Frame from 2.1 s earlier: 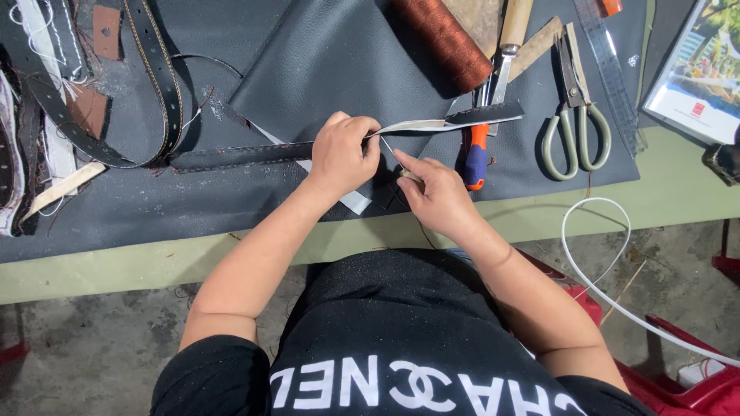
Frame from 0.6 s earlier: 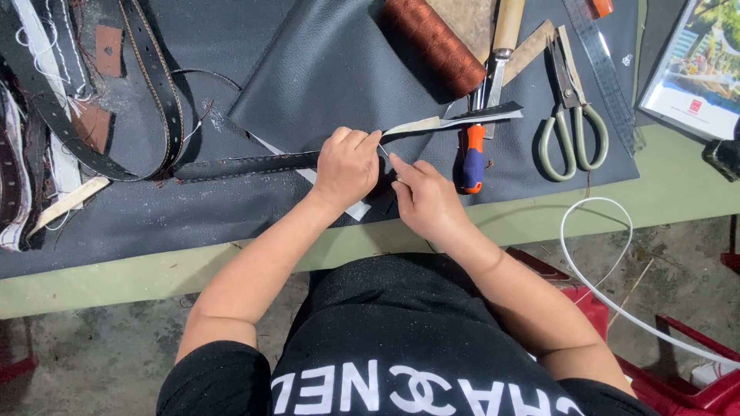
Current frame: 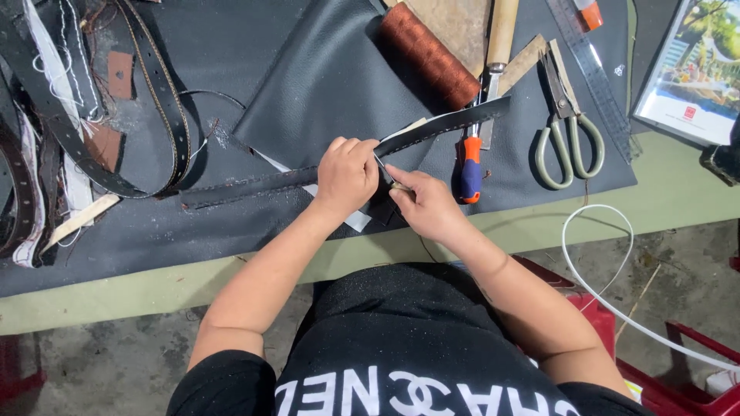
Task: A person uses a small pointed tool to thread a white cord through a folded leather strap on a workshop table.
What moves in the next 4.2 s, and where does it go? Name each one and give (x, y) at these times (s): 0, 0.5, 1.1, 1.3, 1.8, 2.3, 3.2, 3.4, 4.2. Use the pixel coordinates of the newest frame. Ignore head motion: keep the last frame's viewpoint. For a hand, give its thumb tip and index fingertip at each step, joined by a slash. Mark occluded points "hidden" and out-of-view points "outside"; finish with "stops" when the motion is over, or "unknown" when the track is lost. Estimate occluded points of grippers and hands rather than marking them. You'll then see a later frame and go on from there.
black folded leather strap: (377, 150) (378, 151) (378, 152) (378, 153) (378, 152) (379, 151) (368, 163) (373, 173) (377, 178)
wooden-handled awl: (398, 186) (399, 187) (401, 203) (395, 190) (400, 202) (399, 202) (402, 184) (403, 190) (403, 196)
left hand: (367, 150)/(375, 146) (373, 149)/(374, 149) (373, 150)/(375, 151) (372, 151)/(373, 151) (373, 151)/(374, 150) (373, 151)/(375, 150) (371, 169)/(368, 160) (380, 178)/(380, 168) (375, 175)/(382, 177)

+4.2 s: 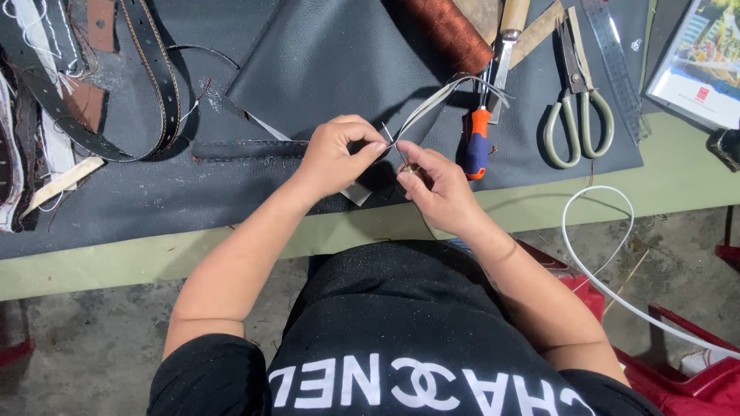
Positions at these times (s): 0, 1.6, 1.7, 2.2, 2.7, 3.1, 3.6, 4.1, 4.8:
black folded leather strap: (382, 148) (377, 169) (378, 167) (380, 149) (378, 142) (381, 147) (376, 160) (376, 160) (377, 152)
wooden-handled awl: (408, 169) (416, 183) (415, 182) (405, 170) (406, 171) (414, 176) (411, 176) (412, 176) (410, 184)
thin brown thread: hidden (317, 109) (344, 157) (314, 90) stops
left hand: (380, 145)/(387, 147) (359, 16)/(348, 34) (366, 90)/(354, 96) (377, 158)/(380, 148) (378, 144)/(382, 143) (377, 148)/(379, 150) (377, 135)/(379, 138) (378, 136)/(379, 138) (388, 156)/(382, 116)
right hand: (403, 175)/(401, 144) (406, 179)/(403, 153) (406, 175)/(403, 151) (392, 155)/(390, 153) (396, 161)/(390, 145) (399, 171)/(395, 150) stops

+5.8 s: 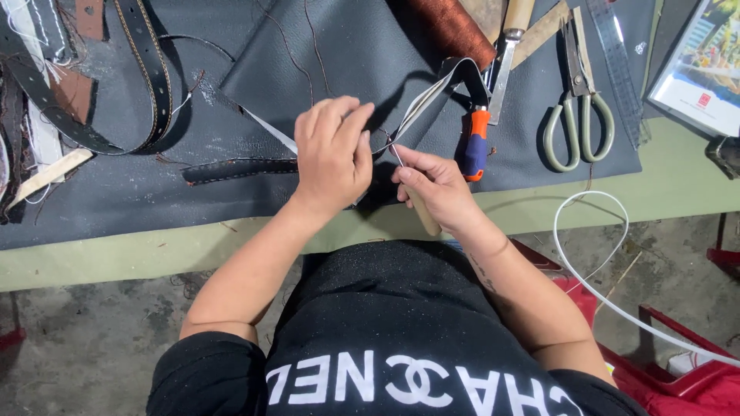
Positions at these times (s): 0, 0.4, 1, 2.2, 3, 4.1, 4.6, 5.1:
wooden-handled awl: (410, 187) (407, 190) (406, 190) (404, 179) (420, 183) (420, 185) (423, 184) (432, 190)
thin brown thread: (320, 67) (326, 81) (331, 82) (332, 83) (335, 88) stops
left hand: (368, 134)/(375, 116) (390, 153)/(390, 131) (385, 142)/(391, 141) (381, 138)/(385, 154) (384, 145)/(385, 148) (382, 141)/(386, 148) (383, 142)/(385, 148) (373, 134)/(377, 138)
right hand: (401, 172)/(396, 148) (399, 174)/(396, 148) (397, 174)/(394, 147) (389, 180)/(393, 151) (408, 179)/(404, 154) (410, 183)/(405, 160) (411, 183)/(405, 158) (422, 195)/(418, 170)

